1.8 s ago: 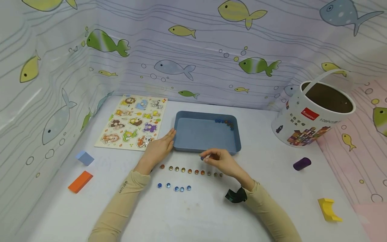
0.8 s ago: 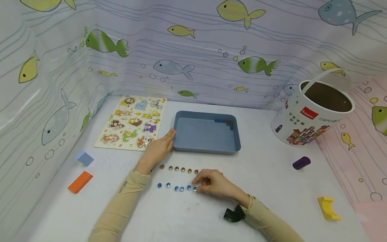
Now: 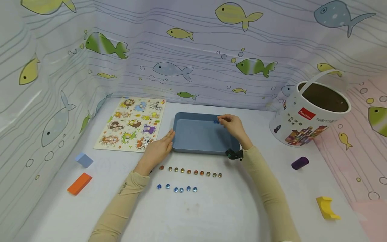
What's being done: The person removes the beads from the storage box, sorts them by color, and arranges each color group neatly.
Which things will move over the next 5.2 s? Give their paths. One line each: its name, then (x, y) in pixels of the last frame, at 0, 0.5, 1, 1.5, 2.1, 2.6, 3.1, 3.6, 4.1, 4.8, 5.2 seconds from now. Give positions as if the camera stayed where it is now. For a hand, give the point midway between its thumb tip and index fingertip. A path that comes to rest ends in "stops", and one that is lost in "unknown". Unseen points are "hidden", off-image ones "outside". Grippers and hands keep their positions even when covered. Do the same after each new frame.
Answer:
blue glass bead: (215, 122) (215, 122) (215, 122) (213, 124) (206, 129) (202, 150) (204, 175) (203, 190) stops
right hand: (215, 119) (212, 118) (212, 121) (208, 125) (202, 129) (199, 151) (202, 178) (199, 192) (209, 167) (218, 121) (216, 120)

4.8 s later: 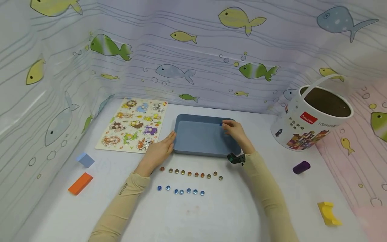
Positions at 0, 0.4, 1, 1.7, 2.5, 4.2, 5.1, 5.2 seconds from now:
blue glass bead: (221, 125) (221, 125) (220, 126) (218, 128) (217, 170) (209, 197) stops
right hand: (219, 123) (218, 122) (216, 127) (215, 127) (213, 170) unknown

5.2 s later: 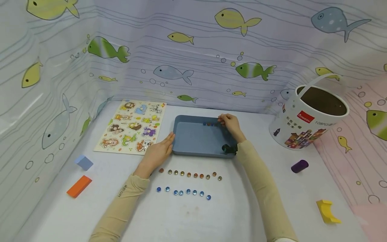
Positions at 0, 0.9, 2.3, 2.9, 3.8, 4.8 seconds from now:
amber glass bead: hidden (220, 120) (220, 134) (227, 169) (226, 179) (226, 179)
right hand: (217, 116) (217, 116) (217, 134) (225, 171) (228, 134) (215, 121)

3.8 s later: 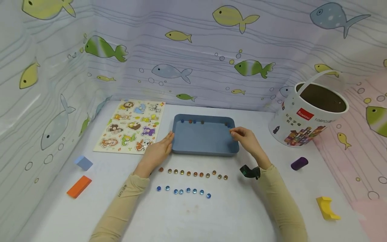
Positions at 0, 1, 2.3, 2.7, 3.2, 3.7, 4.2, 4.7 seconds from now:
blue glass bead: (227, 124) hidden hidden (218, 118) (209, 121) (207, 127) (214, 136) (219, 181)
right hand: (227, 133) (214, 119) unknown

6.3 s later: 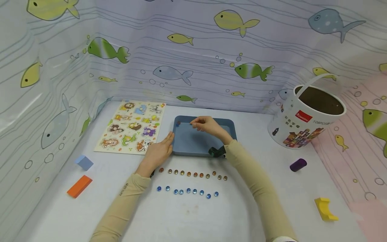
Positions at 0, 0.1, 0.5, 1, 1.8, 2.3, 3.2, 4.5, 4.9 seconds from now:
blue glass bead: (177, 125) (177, 125) (177, 125) (178, 127) (195, 122) (212, 133) (224, 193) stops

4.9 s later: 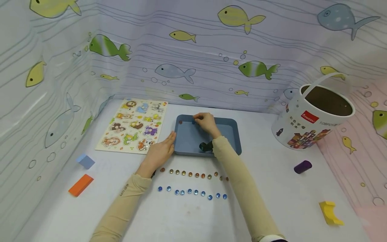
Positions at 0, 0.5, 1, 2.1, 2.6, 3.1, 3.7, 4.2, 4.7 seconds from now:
blue glass bead: (193, 123) (193, 123) (197, 120) (230, 144) (235, 162) (237, 189) (234, 197) stops
right hand: (190, 118) (189, 124) (193, 120) (226, 143) (233, 163) (233, 190) (229, 192) (223, 133) (205, 118)

